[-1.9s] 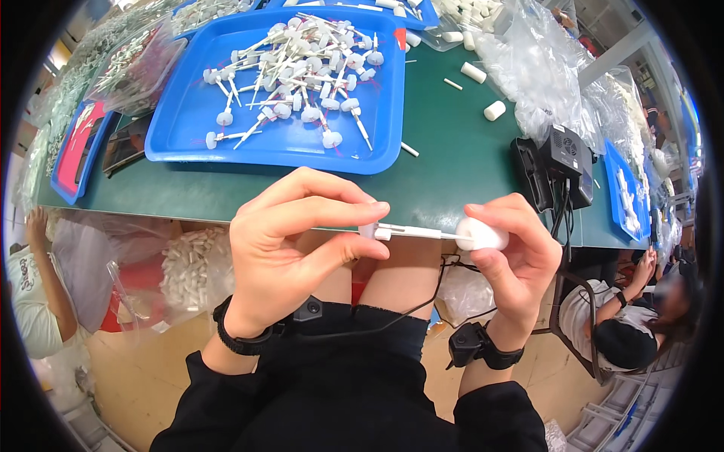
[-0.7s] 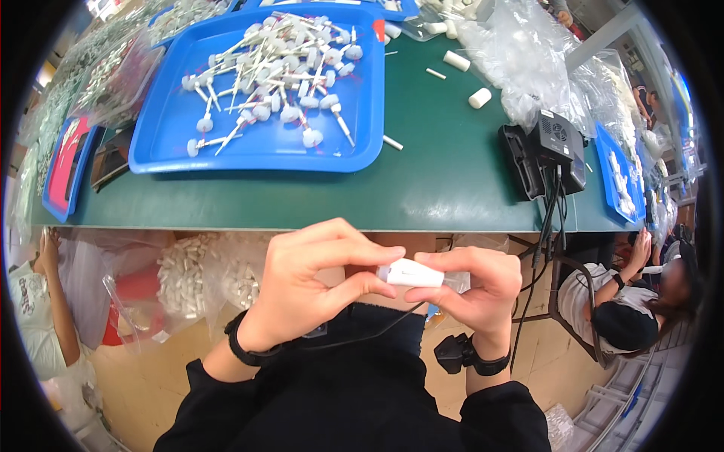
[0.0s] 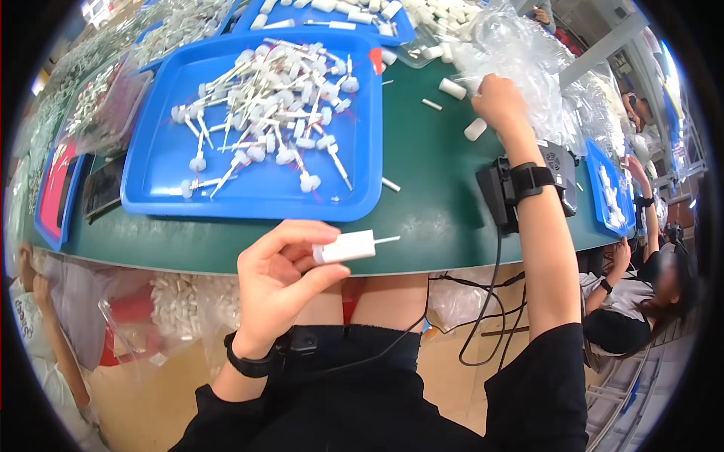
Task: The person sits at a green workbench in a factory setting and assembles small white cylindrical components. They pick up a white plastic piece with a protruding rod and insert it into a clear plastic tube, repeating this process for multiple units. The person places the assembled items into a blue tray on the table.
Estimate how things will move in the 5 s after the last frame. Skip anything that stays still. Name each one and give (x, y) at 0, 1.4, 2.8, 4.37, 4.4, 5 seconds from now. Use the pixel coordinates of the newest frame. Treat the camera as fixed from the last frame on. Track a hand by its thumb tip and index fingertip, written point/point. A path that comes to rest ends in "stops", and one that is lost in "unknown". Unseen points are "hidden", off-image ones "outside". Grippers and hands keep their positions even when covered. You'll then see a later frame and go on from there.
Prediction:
white rod piece with round cap and red wires: (322, 253) (361, 295) (374, 335) (412, 302) (412, 302) (350, 305)
white cylindrical sleeve: (350, 246) (391, 298) (405, 336) (408, 310) (407, 310) (352, 323)
clear plastic tube: hidden (421, 301) (412, 337) (406, 313) (406, 313) (354, 329)
left hand: (339, 270)/(332, 238) (356, 310)/(360, 289) (370, 344)/(370, 325) (338, 315)/(335, 276) (339, 315)/(335, 278) (357, 328)/(368, 300)
right hand: (478, 101)/(485, 90) (406, 310)/(416, 287) (388, 346)/(409, 321) (418, 276)/(414, 325) (415, 276)/(413, 327) (407, 283)/(323, 316)

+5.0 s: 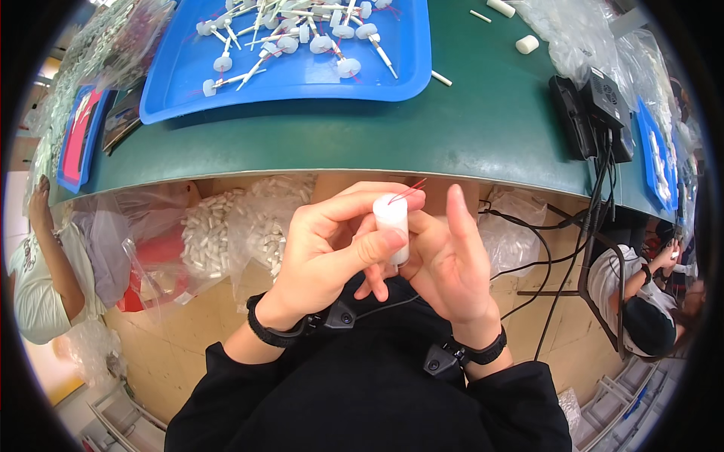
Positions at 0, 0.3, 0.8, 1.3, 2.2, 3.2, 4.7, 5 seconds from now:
white rod piece with round cap and red wires: (390, 206) (401, 218) (212, 207) hidden hidden hidden hidden hidden
white cylindrical sleeve: (393, 229) (404, 243) (229, 218) hidden hidden hidden hidden hidden
clear plastic tube: (394, 237) (406, 250) (235, 223) hidden hidden hidden hidden hidden
white rod piece with round cap and red wires: hidden hidden hidden hidden outside (395, 98) (407, 158) (408, 169)
white cylindrical sleeve: (527, 44) (527, 44) (527, 44) (527, 44) (527, 44) (535, 44) (470, 165) (474, 192)
left hand: (399, 235)/(413, 203) (402, 233)/(422, 213) (211, 211)/(220, 188) (291, 257)/(273, 259) (315, 183)/(324, 128) (364, 118)/(353, 77) (392, 180)/(380, 140) (383, 180)/(382, 146)
right hand: (463, 181)/(356, 220) (424, 188)/(397, 257) (391, 228)/(381, 206) (437, 223)/(440, 215) outside (542, 50)/(543, 38) (472, 188)/(489, 158) (469, 207)/(496, 147)

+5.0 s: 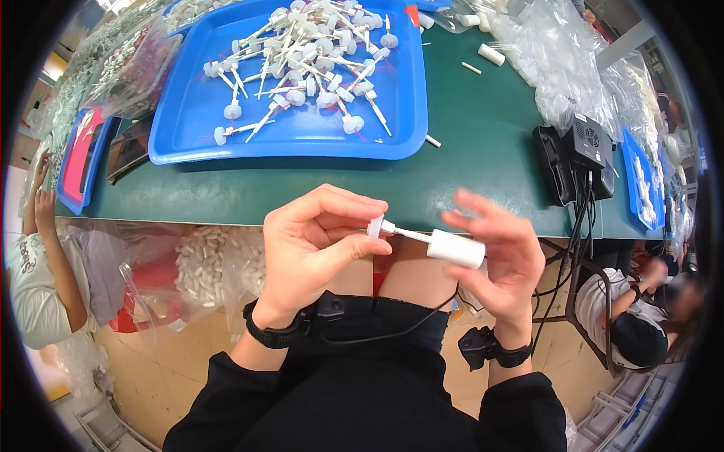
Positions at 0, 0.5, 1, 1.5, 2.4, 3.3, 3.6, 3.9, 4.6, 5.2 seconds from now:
white rod piece with round cap and red wires: (398, 231) (421, 257) (410, 258) (397, 232) (376, 249) (382, 260) (383, 266) (403, 251) (403, 296) (405, 283)
white cylindrical sleeve: (456, 249) (455, 254) (441, 262) (427, 236) (418, 244) (417, 265) (416, 275) (434, 260) (433, 297) (435, 291)
clear plastic tube: hidden hidden hidden hidden (502, 263) (473, 280) (466, 290) (464, 275) (442, 299) (443, 294)
left hand: (376, 240)/(375, 211) (421, 274)/(417, 245) (411, 271)/(410, 249) (404, 254)/(402, 220) (402, 262)/(399, 237) (397, 280)/(403, 259) (397, 284)/(403, 264) (394, 258)/(394, 236) (391, 292)/(401, 291) (404, 299)/(400, 274)
right hand: (450, 263)/(476, 211) (440, 261)/(447, 237) (430, 272)/(437, 244) (511, 47)/(506, 31) (482, 279)/(505, 237) (448, 289)/(466, 251) (442, 295)/(452, 259) (444, 281)/(456, 250) (421, 312)/(430, 285) (418, 304)/(436, 268)

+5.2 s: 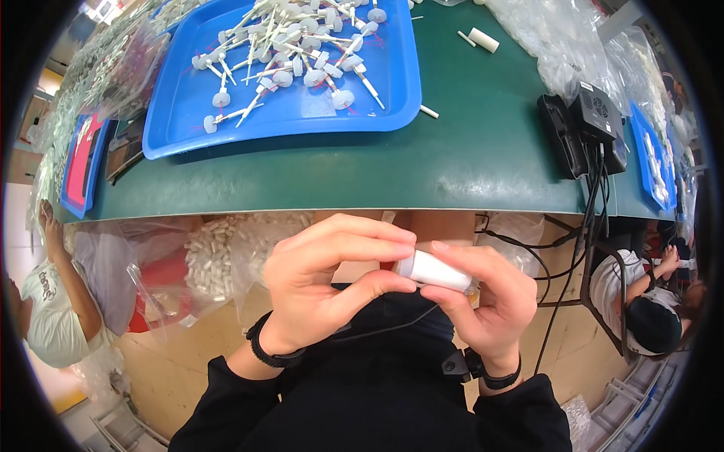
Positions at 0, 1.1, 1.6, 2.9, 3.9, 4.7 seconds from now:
white rod piece with round cap and red wires: (406, 264) (415, 230) (432, 227) (393, 243) (226, 267) hidden
white cylindrical sleeve: (440, 272) (412, 245) (426, 241) (392, 265) (232, 280) hidden
clear plastic tube: (449, 276) (410, 253) (423, 246) (391, 273) (236, 286) hidden
left hand: (406, 283)/(400, 254) (359, 263)/(323, 156) (332, 254)/(335, 207) (385, 273)/(396, 247) (222, 272)/(229, 263) (280, 274)/(286, 277)
right hand: (422, 288)/(440, 246) (409, 244)/(397, 262) (442, 208)/(429, 266) (415, 208)/(380, 285) (439, 241)/(387, 259) (289, 69)/(301, 53)

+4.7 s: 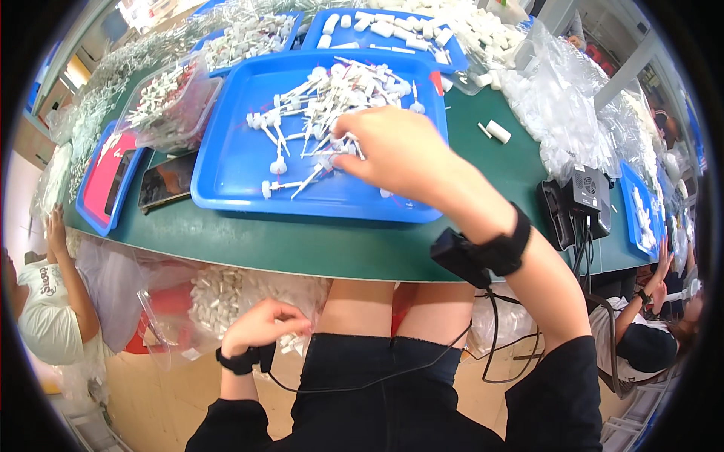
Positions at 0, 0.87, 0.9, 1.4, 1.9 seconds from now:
white rod piece with round cap and red wires: hidden (320, 81) (338, 69) (416, 181) (403, 169)
left hand: (305, 325)/(308, 328) (316, 203)/(330, 187) (318, 199)/(332, 182) (377, 191)/(388, 173) (332, 176)/(335, 164)
right hand: (344, 155)/(353, 140) (313, 95)/(320, 98) (322, 68)/(334, 76) (437, 177)/(429, 175) (414, 156)/(415, 162)

